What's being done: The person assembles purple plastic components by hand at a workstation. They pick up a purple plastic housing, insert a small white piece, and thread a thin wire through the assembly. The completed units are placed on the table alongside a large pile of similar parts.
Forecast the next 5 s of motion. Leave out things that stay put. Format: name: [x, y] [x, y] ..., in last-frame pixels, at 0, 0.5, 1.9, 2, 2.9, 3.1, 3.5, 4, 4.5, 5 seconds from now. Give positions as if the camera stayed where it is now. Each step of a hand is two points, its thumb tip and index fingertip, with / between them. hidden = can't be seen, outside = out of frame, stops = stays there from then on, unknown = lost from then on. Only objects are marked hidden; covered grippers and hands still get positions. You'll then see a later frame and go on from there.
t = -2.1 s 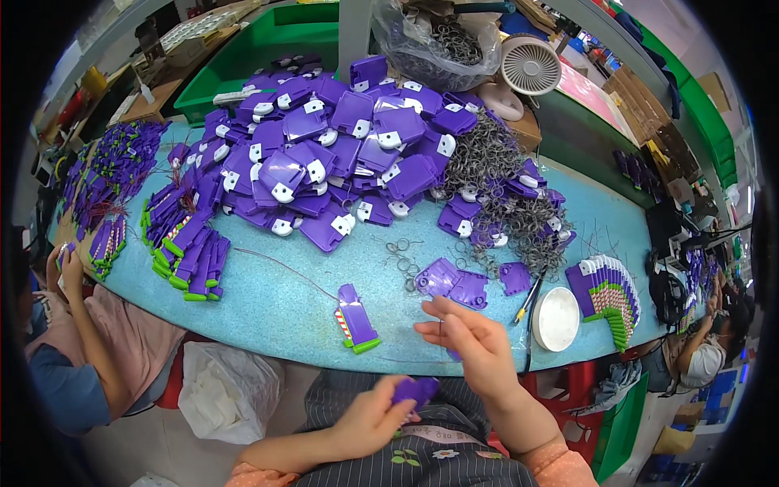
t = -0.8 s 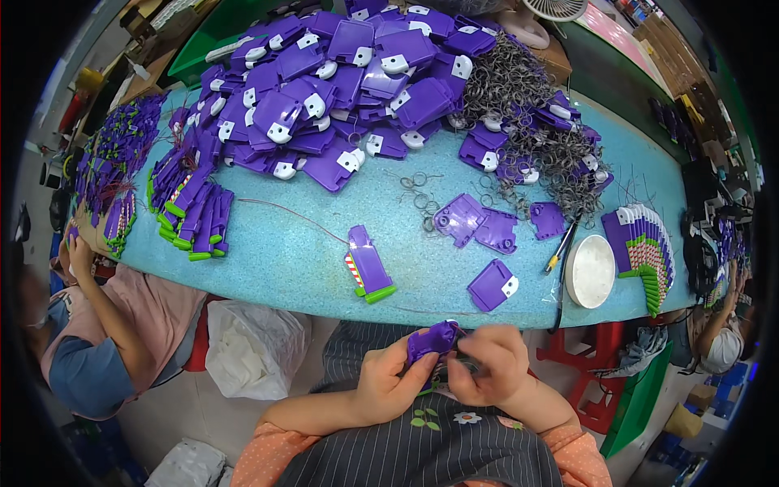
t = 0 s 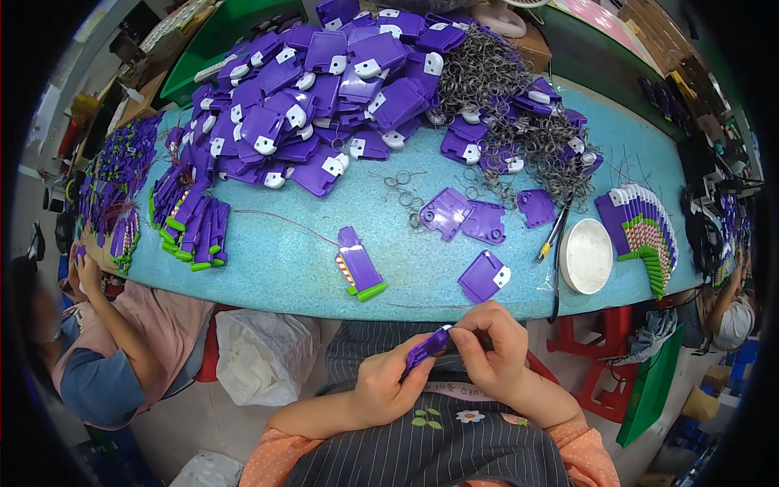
purple toy wing with green tip and wire: [427, 349] [425, 350] [424, 343] [425, 343] [433, 357] [430, 360] [422, 362] [426, 360] [429, 354] [451, 377]
left hand: [430, 360]/[431, 332] [423, 360]/[429, 327] [427, 356]/[427, 326] [427, 357]/[427, 326] [431, 366]/[435, 338] [432, 368]/[435, 340] [423, 360]/[437, 343] [428, 363]/[438, 346] [432, 364]/[436, 337] [440, 390]/[450, 367]
right hand: [456, 330]/[464, 332] [442, 335]/[459, 338] [456, 329]/[459, 319] [456, 326]/[460, 319] [460, 347]/[468, 340] [456, 350]/[468, 343] [452, 342]/[464, 335] [455, 344]/[467, 342] [458, 345]/[465, 340] [520, 256]/[525, 249]

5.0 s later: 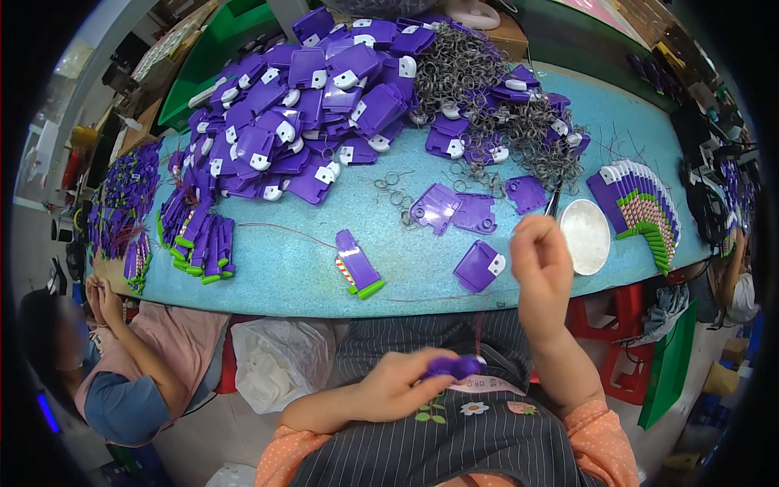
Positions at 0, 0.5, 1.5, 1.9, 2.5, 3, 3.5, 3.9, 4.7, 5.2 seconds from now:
purple toy wing with green tip and wire: [454, 368] [415, 325] [394, 334] [436, 299] [438, 264] [445, 280] [443, 278] [455, 322] [480, 330] [482, 335]
metal torsion spring: hidden hidden [494, 219] [488, 249] [486, 256] [492, 269] [478, 271] [599, 251] [505, 317] [506, 324]
tangled pair of metal springs: hidden hidden hidden [477, 251] [473, 254] [483, 277] [507, 241] stops
left hand: [443, 381]/[453, 357] [419, 338]/[416, 311] [395, 336]/[403, 310] [435, 291]/[442, 270] [436, 240]/[450, 230] [447, 251]/[461, 244] [433, 247]/[454, 250] [456, 308]/[466, 292] [476, 336]/[487, 305] [477, 345]/[489, 320]
right hand: [510, 243]/[514, 236] [439, 325]/[428, 307] [491, 219]/[497, 217] [495, 259]/[506, 258] [493, 264]/[505, 265] [503, 267]/[508, 280] [495, 286]/[492, 271] [611, 262]/[612, 262] [523, 319]/[519, 316] [518, 326]/[521, 317]

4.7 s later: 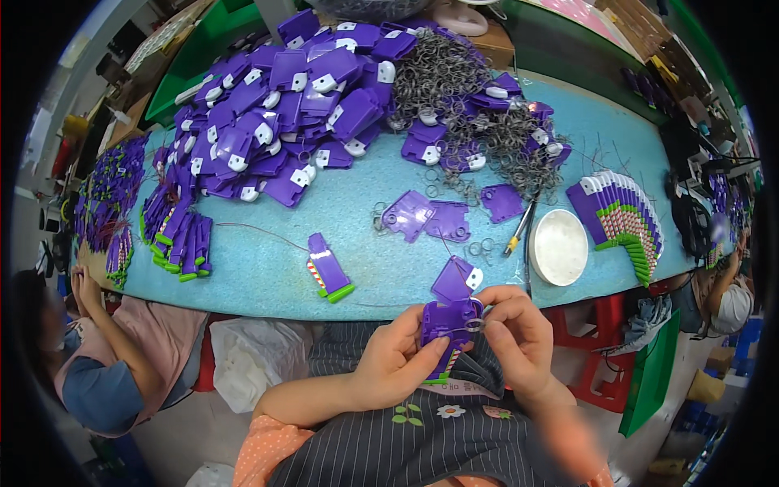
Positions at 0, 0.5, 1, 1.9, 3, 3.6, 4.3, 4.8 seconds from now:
purple toy wing with green tip and wire: [447, 337] [451, 342] [453, 374] [417, 341] [425, 378] [426, 374] [430, 355] [422, 340]
purple cover with white corner: [456, 280] [456, 280] [456, 280] [456, 280] [430, 355] [432, 358] [429, 339] [417, 329]
metal torsion spring: [472, 325] [475, 331] [480, 356] [424, 319] hidden hidden hidden hidden
left hand: [443, 343]/[455, 312] [445, 352]/[458, 327] [447, 378]/[466, 354] [414, 349]/[421, 318] [431, 386]/[438, 348] [424, 375]/[427, 347] [428, 353]/[433, 335] [413, 335]/[417, 315]
right hand: [491, 328]/[487, 325] [487, 334]/[490, 325] [493, 343]/[493, 337] [426, 332]/[427, 322] [440, 352]/[432, 332] [448, 353]/[457, 341] [439, 349]/[453, 334] [435, 364]/[440, 355]

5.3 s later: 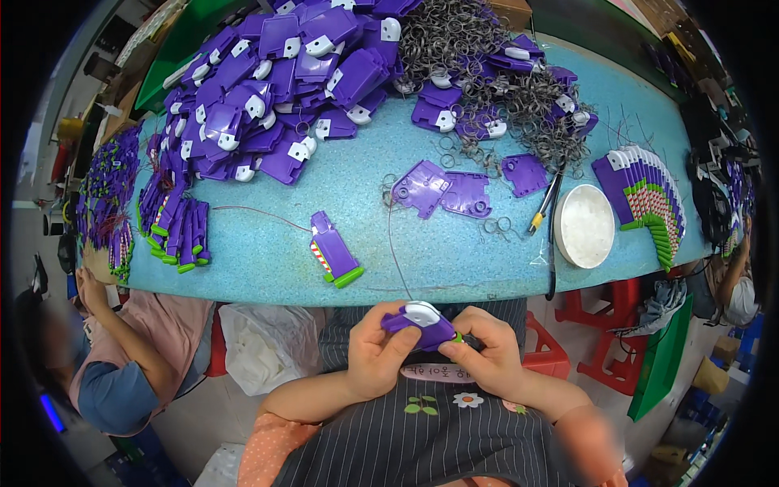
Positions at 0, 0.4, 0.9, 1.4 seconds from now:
purple toy wing with green tip and wire: [432, 331] [447, 341] [434, 364] [443, 350]
purple cover with white corner: [417, 323] [429, 334] [428, 362] [430, 348]
left hand: [410, 329]/[413, 308] [429, 347]/[430, 320] [439, 366]/[435, 349] [429, 354]/[431, 334]
right hand: [441, 350]/[449, 343] [447, 351]/[460, 326] [440, 372]/[446, 354] [453, 362]/[456, 339]

